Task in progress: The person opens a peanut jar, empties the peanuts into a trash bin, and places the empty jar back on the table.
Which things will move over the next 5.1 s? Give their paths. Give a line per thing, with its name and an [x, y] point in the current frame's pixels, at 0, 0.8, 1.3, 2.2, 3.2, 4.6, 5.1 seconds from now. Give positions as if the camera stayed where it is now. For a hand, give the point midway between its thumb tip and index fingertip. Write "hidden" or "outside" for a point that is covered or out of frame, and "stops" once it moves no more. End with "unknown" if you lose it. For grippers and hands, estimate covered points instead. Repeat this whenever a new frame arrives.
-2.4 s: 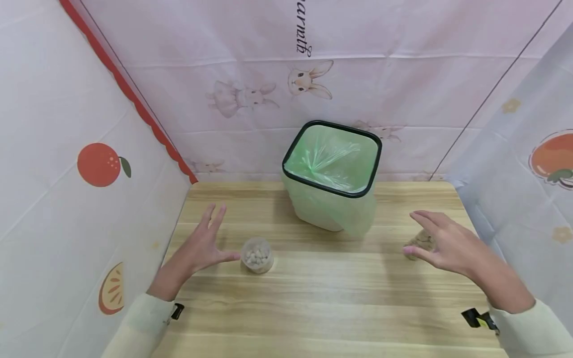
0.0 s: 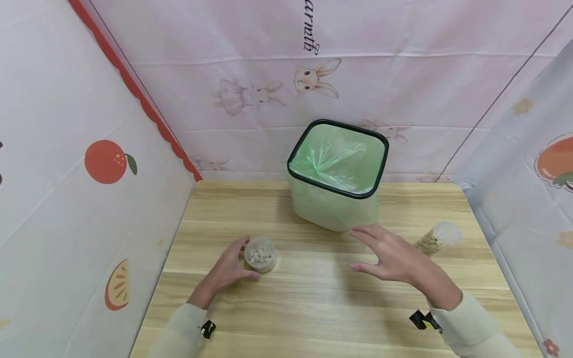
clear plastic peanut jar: [261, 258] [260, 257] [261, 256] [265, 253] [272, 255] [279, 252] [281, 253]
clear round jar lid: [260, 252] [259, 252] [261, 251] [268, 248] [276, 250] [285, 247] [288, 247]
left hand: [251, 255] [256, 256] [258, 255] [264, 253] [271, 253] [278, 251] [282, 252]
right hand: [347, 249] [335, 253] [327, 254] [318, 257] [304, 259] [287, 251] [284, 250]

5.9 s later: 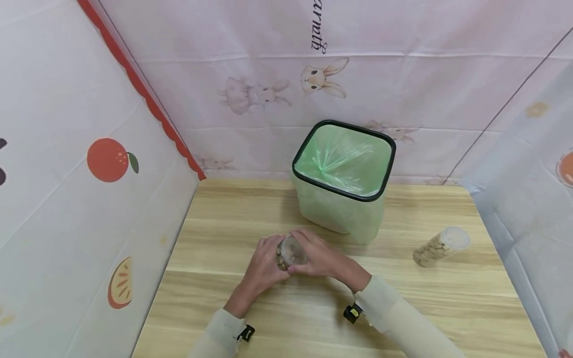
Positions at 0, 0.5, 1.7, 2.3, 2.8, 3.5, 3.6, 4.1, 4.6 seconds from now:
clear round jar lid: [295, 250] [297, 251] [301, 255] [304, 258] [303, 261] [305, 259] [305, 257] [304, 252] [304, 251]
right hand: [286, 250] [290, 251] [295, 254] [297, 259] [296, 262] [295, 258] [294, 255] stops

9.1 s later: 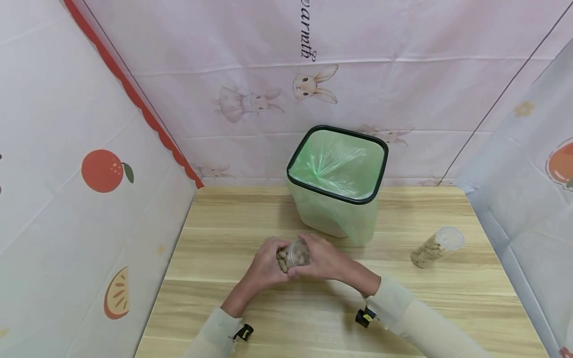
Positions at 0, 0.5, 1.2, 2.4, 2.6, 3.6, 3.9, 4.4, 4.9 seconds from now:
clear round jar lid: [299, 254] [299, 254] [300, 261] [302, 262] [301, 256] [302, 262] [303, 263] stops
right hand: [290, 252] [291, 255] [292, 260] [292, 262] [291, 253] [295, 261] [295, 263] stops

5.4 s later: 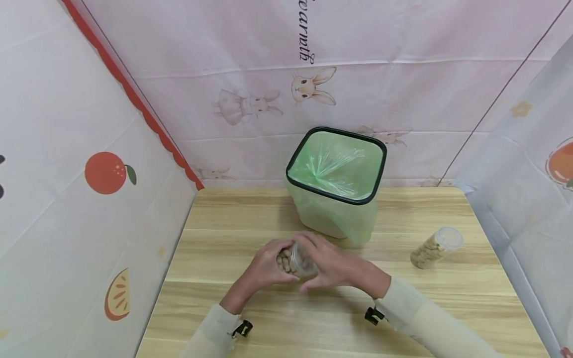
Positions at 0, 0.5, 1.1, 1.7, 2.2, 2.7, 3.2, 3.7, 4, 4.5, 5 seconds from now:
clear plastic peanut jar: [288, 260] [290, 257] [290, 259] [288, 262] [288, 258] [294, 248] [289, 238] [281, 222] [279, 213] [278, 200] [278, 188]
clear round jar lid: [304, 260] [304, 255] [306, 259] [305, 264] [309, 259] [325, 254] [339, 259] [362, 270] [373, 276] [382, 277] [387, 279]
left hand: [292, 260] [294, 258] [294, 260] [294, 263] [292, 260] [289, 250] [284, 239] [277, 224] [274, 215] [274, 200] [272, 187]
right hand: [293, 261] [295, 252] [296, 260] [298, 265] [300, 260] [313, 253] [329, 260] [349, 268] [366, 271] [375, 272] [378, 275]

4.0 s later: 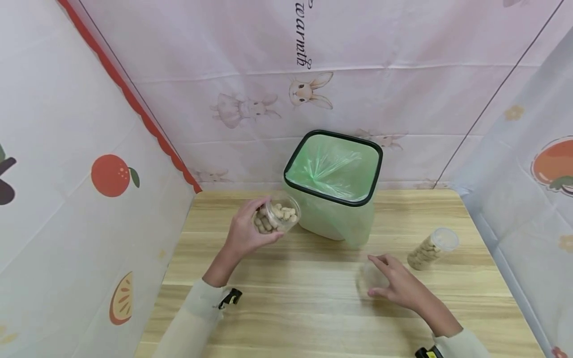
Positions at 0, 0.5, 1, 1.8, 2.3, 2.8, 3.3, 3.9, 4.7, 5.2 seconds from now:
clear plastic peanut jar: [277, 215] [276, 201] [276, 189] [282, 177] [285, 170] [289, 167] [290, 164] stops
clear round jar lid: [371, 277] [379, 278] [384, 280] stops
left hand: [272, 216] [272, 202] [271, 189] [277, 175] [282, 169] [285, 163] [283, 159] stops
right hand: [364, 272] [372, 274] [376, 276] stops

